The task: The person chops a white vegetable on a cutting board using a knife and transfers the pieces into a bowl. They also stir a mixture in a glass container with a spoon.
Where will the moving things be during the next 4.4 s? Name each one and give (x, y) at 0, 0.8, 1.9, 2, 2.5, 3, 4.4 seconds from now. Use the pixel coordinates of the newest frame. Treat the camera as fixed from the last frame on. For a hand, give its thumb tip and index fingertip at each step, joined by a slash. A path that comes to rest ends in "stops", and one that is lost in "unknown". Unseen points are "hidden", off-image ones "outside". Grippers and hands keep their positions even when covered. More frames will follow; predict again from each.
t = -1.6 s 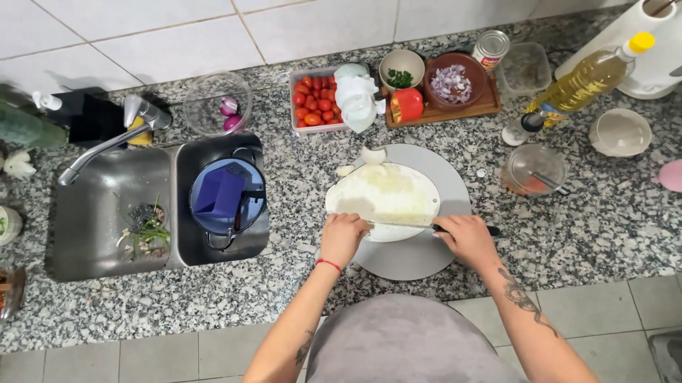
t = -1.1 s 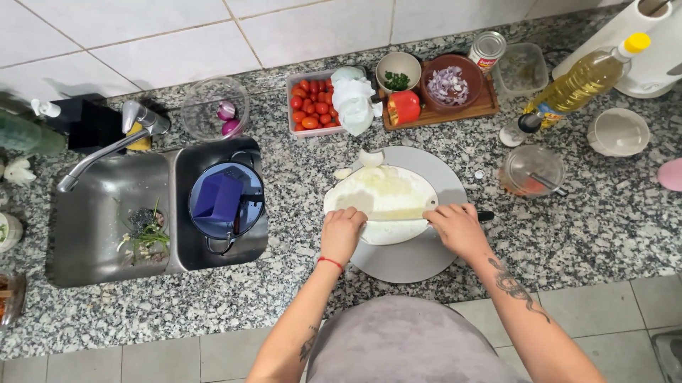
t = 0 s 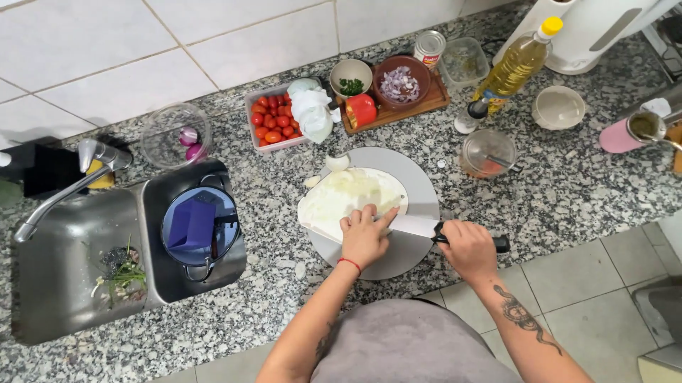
large black-handled knife: (429, 228) (404, 230) (422, 256) (428, 251) (437, 242) (436, 245) (423, 246)
left hand: (383, 240)/(395, 212) (377, 263)/(405, 237) (380, 241)/(382, 203) (373, 248)/(377, 206) (360, 247)/(374, 221) (341, 227)/(340, 215) (357, 216)/(355, 223)
right hand: (440, 245)/(447, 234) (415, 234)/(417, 246) (447, 269)/(457, 275) (445, 263)/(455, 266) (446, 264)/(453, 260) (454, 265)/(462, 265) (449, 260)/(454, 272)

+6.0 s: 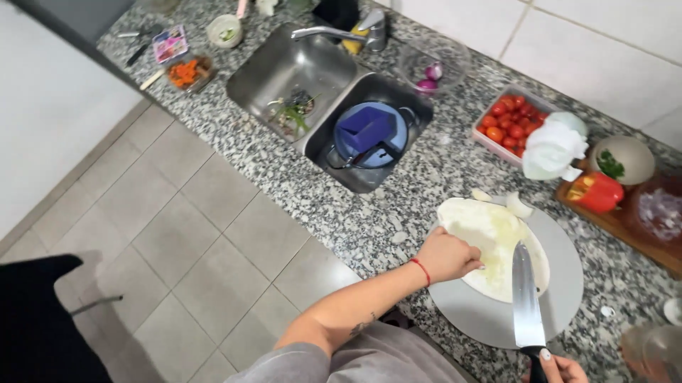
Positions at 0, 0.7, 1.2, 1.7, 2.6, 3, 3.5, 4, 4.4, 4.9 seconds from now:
large black-handled knife: hidden (366, 252) (312, 220) hidden hidden hidden hidden hidden (177, 60) (177, 60)
glass container of lentil and carrot mixture: (189, 73) (189, 73) (189, 73) (189, 73) (192, 68) (190, 64) (186, 63) (191, 58) stops
wooden-handled spoon: (200, 70) (200, 70) (200, 70) (200, 70) (197, 60) (185, 69) (193, 61) (178, 59) (205, 58) (194, 54)
left hand: (479, 264)/(468, 263) (254, 249)/(263, 237) (143, 230)/(151, 222) (122, 120)/(130, 117) (145, 44)/(154, 45) (143, 40)/(152, 40) (139, 38)/(148, 40) (144, 38)/(151, 41) (152, 43)/(155, 44) (148, 43)/(149, 43)

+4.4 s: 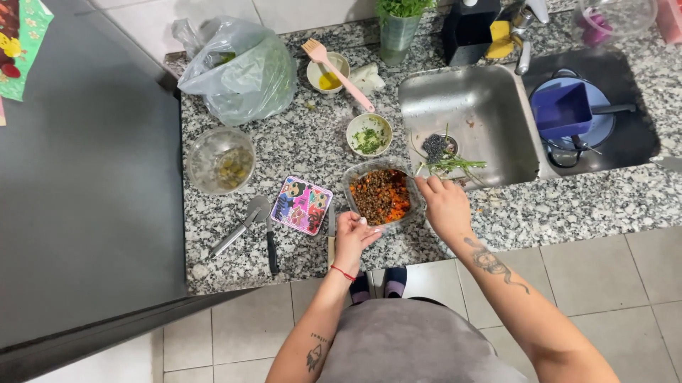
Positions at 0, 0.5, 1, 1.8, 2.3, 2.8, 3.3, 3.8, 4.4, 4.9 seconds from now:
wooden-handled spoon: (411, 181) (407, 187) (410, 205) (395, 214) (393, 193) (394, 210) (393, 210) (403, 204) (402, 188) (401, 178)
left hand: (361, 217)/(358, 216) (367, 220)/(363, 220) (364, 218)/(362, 218) (355, 220)/(356, 221) (354, 223)/(354, 223) (350, 220)/(351, 221) (351, 219)/(352, 220) (352, 220)/(352, 221) (350, 216)/(351, 218) (373, 226)/(372, 227)
right hand: (433, 198)/(420, 185) (429, 209)/(417, 193) (423, 203)/(424, 206) (412, 215)/(403, 211) (411, 200)/(404, 200) (411, 210)/(406, 213) (409, 211)/(403, 212) (412, 206)/(405, 206) (419, 207)/(411, 198) (419, 191)/(408, 181)

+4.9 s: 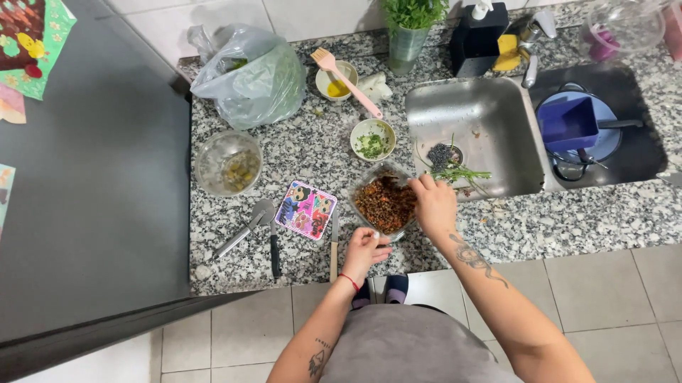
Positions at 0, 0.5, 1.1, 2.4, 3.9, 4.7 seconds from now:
wooden-handled spoon: (405, 184) (398, 189) (410, 189) (409, 214) (410, 198) (387, 205)
left hand: (375, 231)/(375, 232) (354, 198)/(348, 195) (374, 224)/(374, 235) (375, 217)/(368, 218) (364, 213)/(359, 217) (355, 210)/(355, 216)
right hand: (422, 198)/(411, 188) (418, 206)/(407, 197) (427, 212)/(416, 194) (421, 223)/(412, 212) (430, 211)/(416, 199) (415, 202)/(398, 205)

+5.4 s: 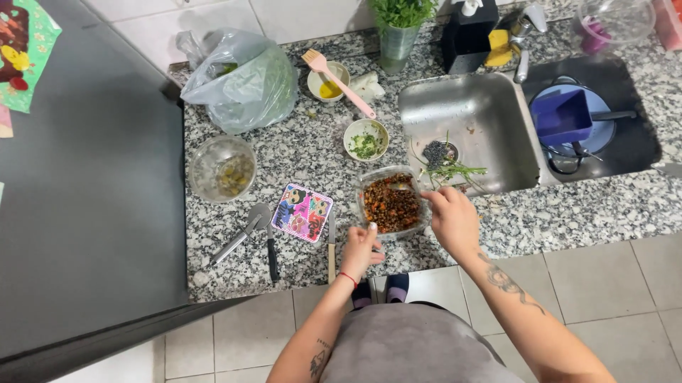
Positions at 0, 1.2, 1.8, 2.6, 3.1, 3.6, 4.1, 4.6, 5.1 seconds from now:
glass container of lentil and carrot mixture: (391, 202) (387, 200) (381, 199) (383, 202) (381, 205) (379, 205) (380, 204) (377, 205) (374, 204)
wooden-handled spoon: (413, 190) (411, 194) (414, 213) (408, 197) (398, 184) (408, 188) (407, 215) (403, 210) (401, 210)
left hand: (373, 221)/(368, 231) (381, 219)/(378, 225) (373, 215)/(369, 221) (367, 224)/(362, 228) (357, 221)/(356, 224) (353, 220)/(353, 220) (352, 219)/(353, 220) (351, 216)/(349, 216) (343, 220)/(342, 216)
right hand: (435, 205)/(423, 197) (416, 216)/(411, 199) (424, 214)/(420, 214) (433, 221)/(417, 205) (423, 194)/(406, 187) (432, 201)/(416, 194) (434, 239)/(419, 223) (434, 228)/(420, 213) (486, 235)/(484, 220)

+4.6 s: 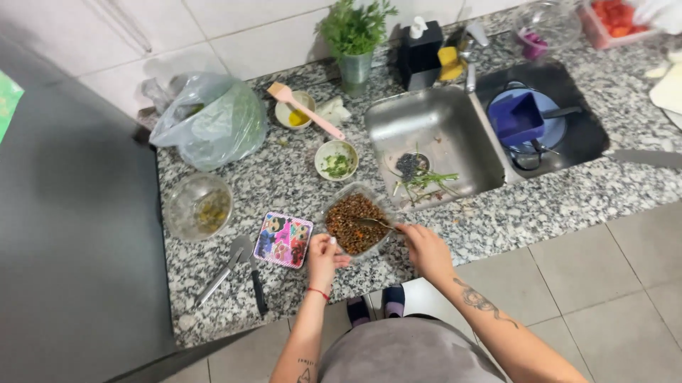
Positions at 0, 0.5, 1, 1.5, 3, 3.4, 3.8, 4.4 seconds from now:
large black-handled knife: (663, 160) (663, 160) (663, 160) (663, 160) outside outside outside outside
white oval cutting board: (671, 90) (671, 90) (671, 90) (671, 90) (671, 90) (678, 99) outside outside
white onion wedge: (675, 55) (675, 55) (675, 55) (675, 55) outside (679, 111) outside outside
left hand: (331, 237)/(329, 236) (321, 242)/(321, 238) (587, 239)/(587, 236) (678, 175)/(677, 172) outside outside outside outside
right hand: (411, 237)/(395, 225) (458, 238)/(454, 224) outside outside outside outside outside outside

